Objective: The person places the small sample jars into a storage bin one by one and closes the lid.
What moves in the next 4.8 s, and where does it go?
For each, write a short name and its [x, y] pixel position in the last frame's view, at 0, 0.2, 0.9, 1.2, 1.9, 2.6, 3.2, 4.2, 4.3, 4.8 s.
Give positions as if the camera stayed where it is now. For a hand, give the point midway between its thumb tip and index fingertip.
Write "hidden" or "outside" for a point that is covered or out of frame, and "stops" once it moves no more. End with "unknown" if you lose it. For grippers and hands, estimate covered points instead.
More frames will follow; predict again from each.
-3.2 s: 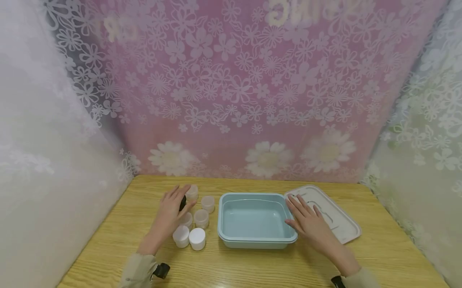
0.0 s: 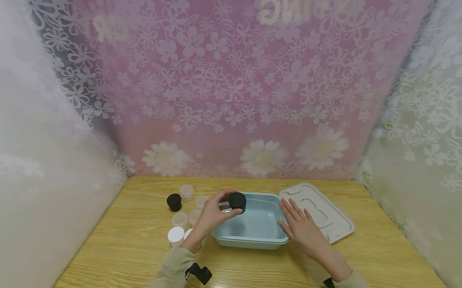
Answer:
small black jar: [238, 202] [246, 205] [265, 224] [268, 230] [272, 233] stops
left hand: [244, 200] [254, 203] [272, 224] [275, 230] [273, 212] [245, 196] [206, 193] [182, 229] stops

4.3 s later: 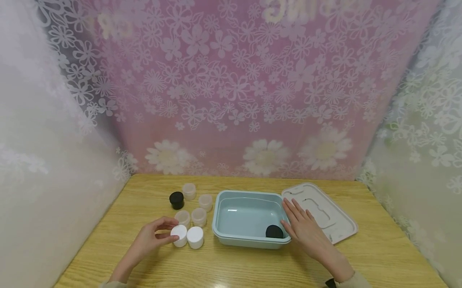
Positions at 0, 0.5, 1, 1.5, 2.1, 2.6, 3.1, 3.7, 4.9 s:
small white jar: [179, 235] [177, 232] [179, 218] [192, 209] [220, 204] [244, 210] [254, 226] [258, 231] [258, 231]
left hand: [184, 229] [185, 229] [187, 215] [199, 207] [227, 202] [251, 211] [260, 226] [265, 230] [225, 191]

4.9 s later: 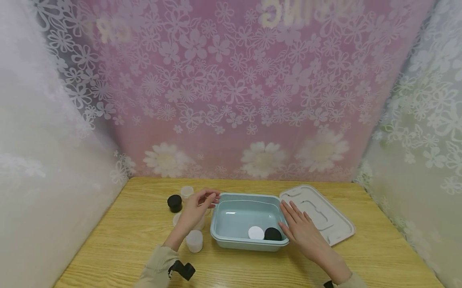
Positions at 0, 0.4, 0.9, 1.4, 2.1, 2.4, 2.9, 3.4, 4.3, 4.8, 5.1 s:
small translucent jar: [177, 219] [177, 219] [177, 219] [180, 222] [179, 212] [181, 207] [193, 200] [213, 200] [238, 221] [239, 229] [241, 232]
left hand: [223, 194] [194, 191] [185, 208] [188, 218] [187, 209] [189, 204] [202, 198] [221, 198] [246, 221] [247, 231] [251, 231]

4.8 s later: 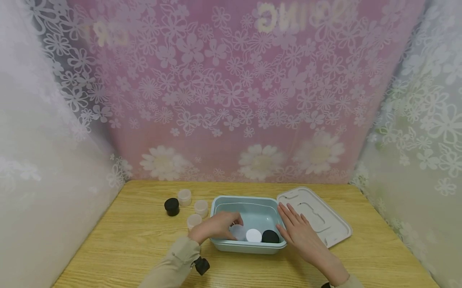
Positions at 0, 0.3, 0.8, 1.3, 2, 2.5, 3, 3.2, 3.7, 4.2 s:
small white jar: [192, 245] [192, 245] [192, 245] [192, 245] [192, 245] [192, 244] [191, 237] [191, 232] [196, 218] [211, 210]
left hand: [244, 233] [248, 233] [242, 209] [223, 199] [200, 212] [201, 236] [200, 234] [199, 229] [204, 215] [219, 208]

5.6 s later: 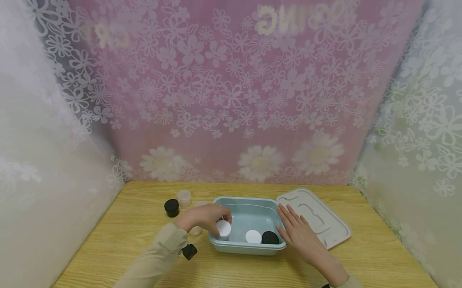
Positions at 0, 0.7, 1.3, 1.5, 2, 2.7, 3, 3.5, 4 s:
small translucent jar: [195, 230] [195, 230] [195, 230] [195, 230] [195, 230] [195, 230] [195, 230] [193, 224] [193, 217]
left hand: [229, 230] [227, 230] [230, 233] [231, 235] [238, 223] [216, 196] [204, 203] [201, 220] [202, 215]

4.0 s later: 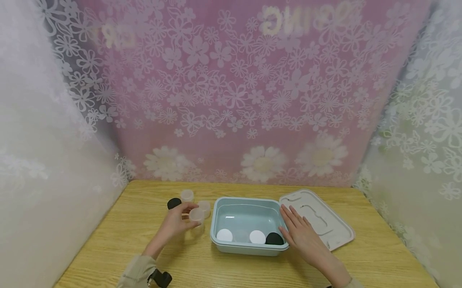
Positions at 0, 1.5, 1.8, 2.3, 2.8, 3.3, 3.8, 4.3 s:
small translucent jar: [196, 216] [254, 210] [262, 215] [267, 221] stops
left hand: [205, 214] [262, 208] [270, 213] [274, 220] [276, 219] [265, 202] [238, 189] [212, 194]

